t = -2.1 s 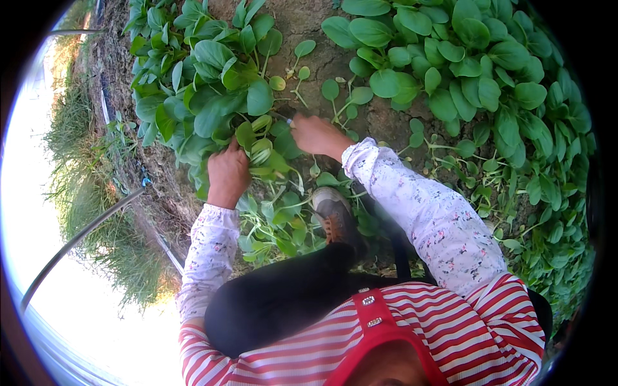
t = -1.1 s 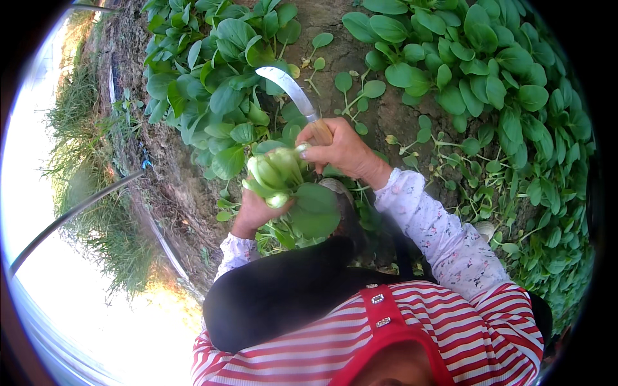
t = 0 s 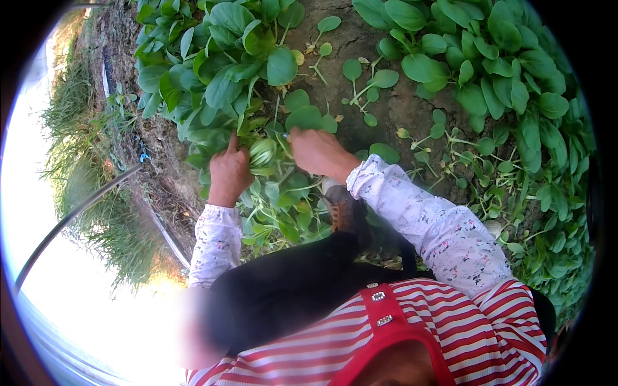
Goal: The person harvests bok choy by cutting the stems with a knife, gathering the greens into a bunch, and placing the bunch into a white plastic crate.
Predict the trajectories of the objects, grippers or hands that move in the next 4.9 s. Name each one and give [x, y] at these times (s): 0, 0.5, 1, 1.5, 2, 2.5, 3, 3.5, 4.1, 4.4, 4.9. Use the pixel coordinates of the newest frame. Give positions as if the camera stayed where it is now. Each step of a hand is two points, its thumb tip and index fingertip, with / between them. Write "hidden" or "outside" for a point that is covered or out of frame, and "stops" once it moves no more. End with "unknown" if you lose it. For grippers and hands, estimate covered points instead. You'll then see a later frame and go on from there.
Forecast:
curved knife with wooden handle: [287, 136] [284, 133] [286, 126] [286, 125] [296, 136] [281, 107] [286, 119] [262, 118] [257, 128] [267, 132] [240, 135]
bunch of bok choy: [260, 154] [255, 152] [257, 149] [260, 150] [260, 150] [251, 133] [254, 150] [242, 151] [241, 157] [243, 163] [248, 208]
left hand: [240, 169]/[242, 160] [237, 165]/[238, 157] [241, 164]/[241, 153] [244, 167]/[243, 152] [244, 168]/[243, 155] [233, 147]/[238, 131] [237, 162]/[238, 153] [229, 168]/[227, 152] [237, 178]/[233, 167] [244, 187]/[236, 175] [269, 231]/[251, 198]
right hand: [298, 146]/[302, 142] [295, 141]/[299, 135] [295, 141]/[298, 135] [294, 137]/[298, 135] [301, 141]/[303, 139] [286, 118]/[293, 117] [298, 129]/[299, 127] [268, 126]/[274, 123] [268, 138]/[270, 136] [277, 141]/[280, 138] [258, 186]/[236, 141]

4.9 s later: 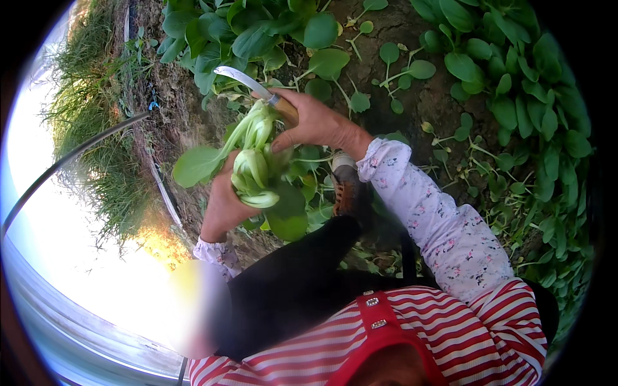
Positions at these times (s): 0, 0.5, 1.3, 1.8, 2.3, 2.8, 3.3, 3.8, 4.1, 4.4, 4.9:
curved knife with wooden handle: [261, 91] [323, 59] [340, 82] [304, 55] [302, 58] [301, 61] [302, 70] [279, 70] [274, 67] [291, 75] [305, 53]
bunch of bok choy: [255, 169] [245, 182] [268, 120] [261, 76] [256, 78] [255, 86] [248, 80] [233, 93] [240, 95] [233, 110] [264, 154]
left hand: [272, 198]/[259, 159] [263, 215]/[245, 147] [246, 117]/[254, 98] [234, 68]/[237, 70] [226, 79]/[233, 71] [227, 95]/[231, 85] [224, 95]/[235, 71] [220, 115]/[222, 93] [227, 115]/[229, 93] [227, 134]/[229, 103] [255, 192]/[265, 147]
right hand: [270, 148]/[255, 97] [303, 120]/[306, 93] [344, 110]/[353, 89] [301, 63]/[305, 59] [302, 68]/[303, 66] [306, 69]/[306, 68] [309, 84]/[309, 81] [282, 81]/[286, 79] [282, 82]/[284, 79] [300, 93]/[305, 90] [306, 89]/[302, 84]

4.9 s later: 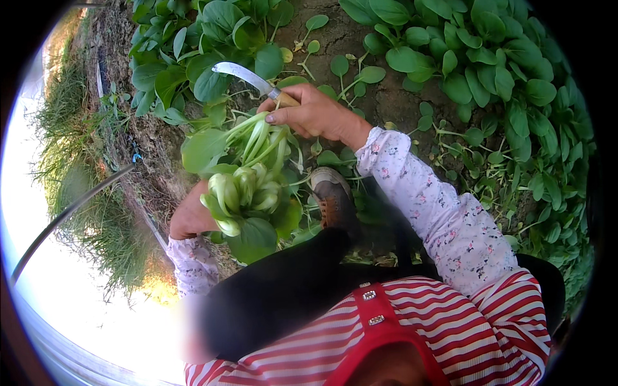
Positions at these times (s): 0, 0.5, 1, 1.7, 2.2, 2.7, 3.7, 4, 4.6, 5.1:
curved knife with wooden handle: [263, 86] [380, 37] [319, 78] [353, 35] [327, 59] [312, 55] [283, 51] [283, 55] [283, 64] [287, 68]
bunch of bok choy: [243, 185] [268, 166] [295, 174] [276, 149] [273, 128] [246, 134] [242, 82] [244, 86] [247, 99] [252, 100]
left hand: [242, 221]/[244, 179] [257, 211]/[261, 153] [290, 210]/[303, 167] [254, 181]/[258, 115] [283, 166]/[284, 125] [222, 129]/[230, 113] [213, 99]/[230, 72] [216, 101]/[229, 81] [221, 106]/[230, 93] [226, 109]/[233, 97]
right hand: [269, 118]/[266, 115] [352, 71]/[359, 71] [328, 102]/[333, 94] [331, 91]/[326, 61] [296, 126]/[296, 83] [324, 69]/[329, 63] [288, 59]/[293, 63] [291, 71]/[295, 74] [291, 73]/[298, 79] [295, 78]/[302, 80]

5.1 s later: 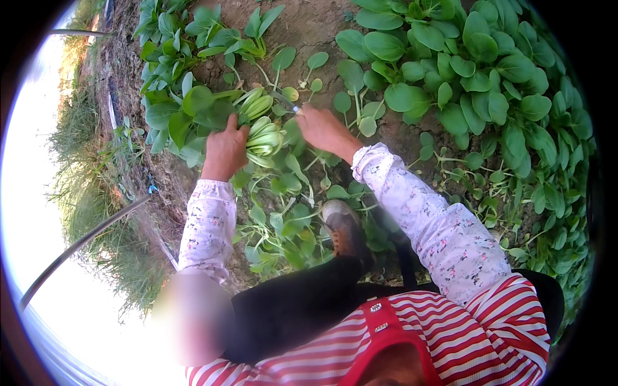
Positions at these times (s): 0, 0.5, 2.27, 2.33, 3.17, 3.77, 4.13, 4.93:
curved knife with wooden handle: [292, 106] [290, 107] [259, 95] [259, 93] [256, 96] [276, 75] [287, 36] [309, 49]
bunch of bok choy: [261, 139] [265, 141] [251, 133] [252, 132] [241, 127] [252, 172] [269, 173] [287, 140]
left hand: [237, 149]/[242, 137] [239, 148]/[245, 138] [235, 153]/[236, 135] [236, 151]/[237, 134] [232, 148]/[237, 125] [253, 195]/[246, 168] [273, 199]/[264, 139] [309, 162]/[304, 130]
right hand: [300, 117]/[306, 117] [297, 120]/[303, 121] [270, 100]/[274, 100] [270, 99]/[272, 98] [270, 101]/[273, 96] [282, 116]/[272, 89] [282, 100]/[270, 59] [297, 98]/[292, 78]

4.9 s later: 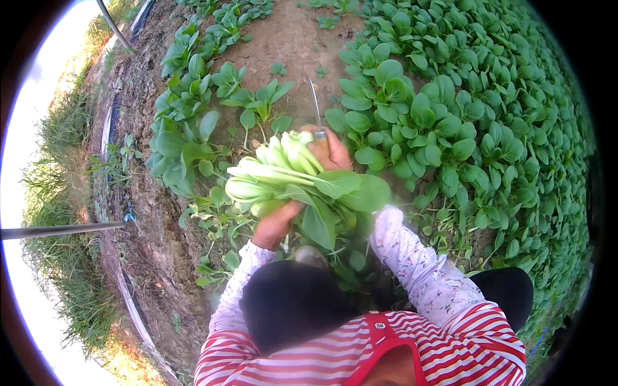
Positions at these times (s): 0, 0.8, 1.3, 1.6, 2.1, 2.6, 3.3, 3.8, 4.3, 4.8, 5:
curved knife with wooden handle: [318, 116] [270, 130] [281, 132] [280, 133] [287, 139] [231, 145] [218, 159] [229, 155] [228, 161] [214, 161] [209, 147]
bunch of bok choy: [288, 179] [250, 163] [252, 162] [252, 163] [252, 171] [215, 210] [219, 194] [212, 190] [213, 193] [211, 206] [208, 205]
left hand: [300, 199]/[297, 178] [225, 166]/[237, 151] [228, 167]/[240, 150] [228, 169]/[238, 153] [227, 175]/[236, 161] [194, 214]/[198, 207] [198, 189]/[200, 185] [192, 196]/[194, 188] [194, 200]/[197, 191] [194, 215]/[194, 207] [194, 219]/[192, 209]
right hand: [307, 145]/[301, 134] [277, 139]/[283, 142] [286, 138]/[293, 140] [285, 142]/[291, 143] [291, 149]/[294, 147] [237, 154]/[244, 151] [230, 167]/[232, 162] [234, 162]/[241, 159] [230, 169]/[235, 171] [220, 170]/[227, 165] [214, 157]/[222, 152]

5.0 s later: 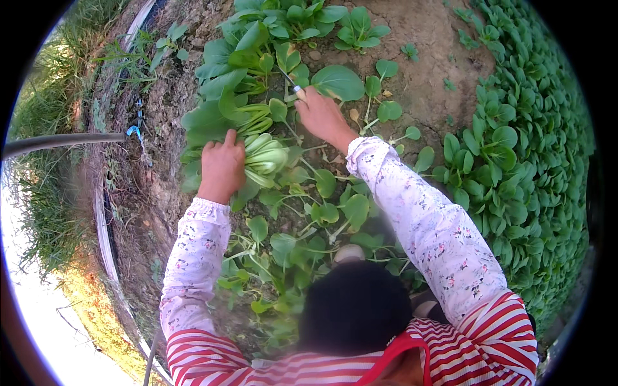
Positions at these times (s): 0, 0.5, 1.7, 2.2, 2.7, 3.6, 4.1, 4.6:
curved knife with wooden handle: [295, 87] [268, 82] [281, 101] [284, 103] [343, 57] [335, 32] [323, 35] [323, 33]
bunch of bok choy: [260, 156] [260, 121] [238, 119] [242, 118] [270, 105] [282, 67] [277, 68] [276, 69]
left hand: [234, 166]/[236, 153] [230, 123]/[234, 118] [221, 139]/[225, 120] [225, 137]/[224, 123] [237, 116]/[244, 104] [245, 63]/[270, 44] [244, 59]/[258, 53] [248, 62]/[262, 59]
right hand: [297, 103]/[306, 100] [276, 91]/[278, 87] [286, 112]/[293, 112] [288, 115]/[291, 115] [344, 71]/[350, 73] [337, 45]/[341, 48] [320, 36]/[321, 50] [324, 35]/[323, 51]

